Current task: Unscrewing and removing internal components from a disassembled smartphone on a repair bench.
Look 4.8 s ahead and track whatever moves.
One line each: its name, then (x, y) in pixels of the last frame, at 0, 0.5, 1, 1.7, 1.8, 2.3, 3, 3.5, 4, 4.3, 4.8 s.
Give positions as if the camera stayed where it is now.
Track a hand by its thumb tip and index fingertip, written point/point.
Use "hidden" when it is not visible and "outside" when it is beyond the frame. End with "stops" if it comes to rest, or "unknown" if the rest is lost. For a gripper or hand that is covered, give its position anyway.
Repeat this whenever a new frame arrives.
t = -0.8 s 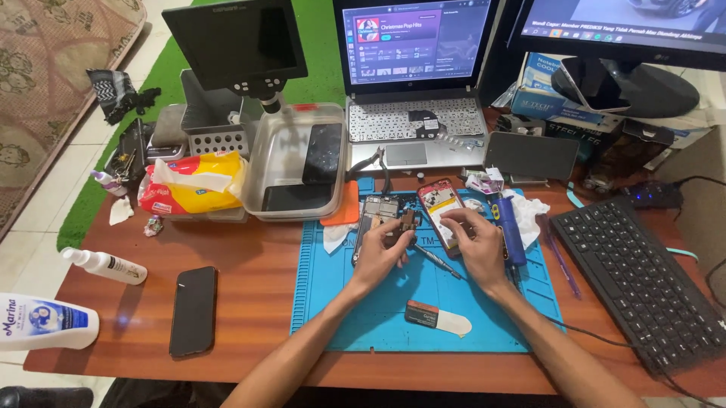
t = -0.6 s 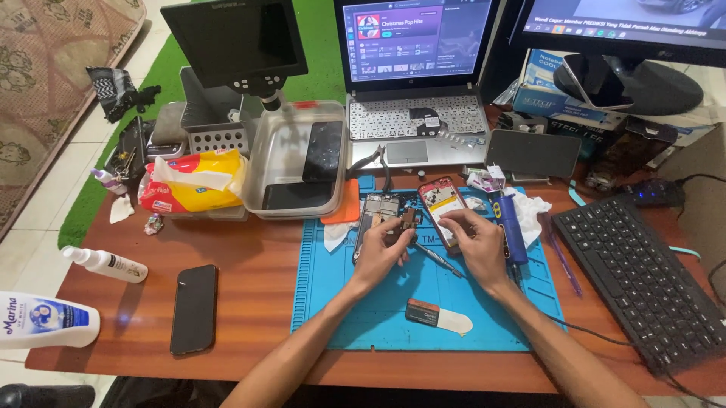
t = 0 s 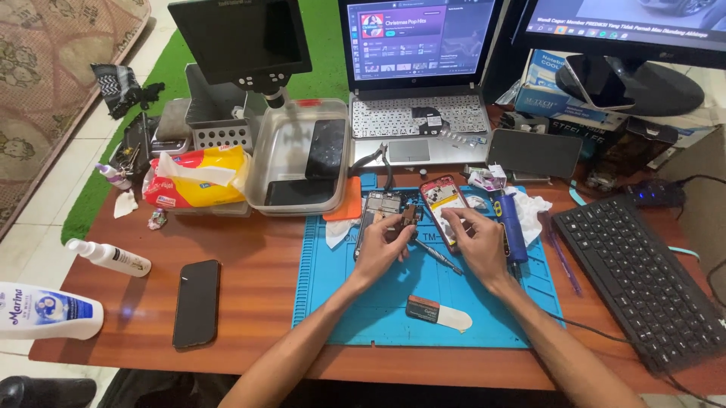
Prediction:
small dark phone circuit board: (405, 220) (406, 219) (407, 224) (412, 224) (413, 224) (417, 222) (418, 219) (430, 220) stops
left hand: (412, 230)/(415, 220) (413, 231)/(417, 222) (419, 231)/(414, 227) (418, 229)/(417, 230) (417, 228)/(417, 228) (409, 222)/(413, 217) (405, 221)/(405, 214) (407, 219)/(409, 215) (365, 210)/(366, 205) (367, 215)/(367, 208) (370, 223)/(366, 207)
right hand: (446, 213)/(441, 212) (440, 220)/(433, 215) (422, 238)/(419, 228) (430, 231)/(425, 227) (433, 230)/(428, 226) (437, 226)/(433, 222) (423, 240)/(429, 209) (426, 233)/(433, 205) (437, 228)/(446, 208) stops

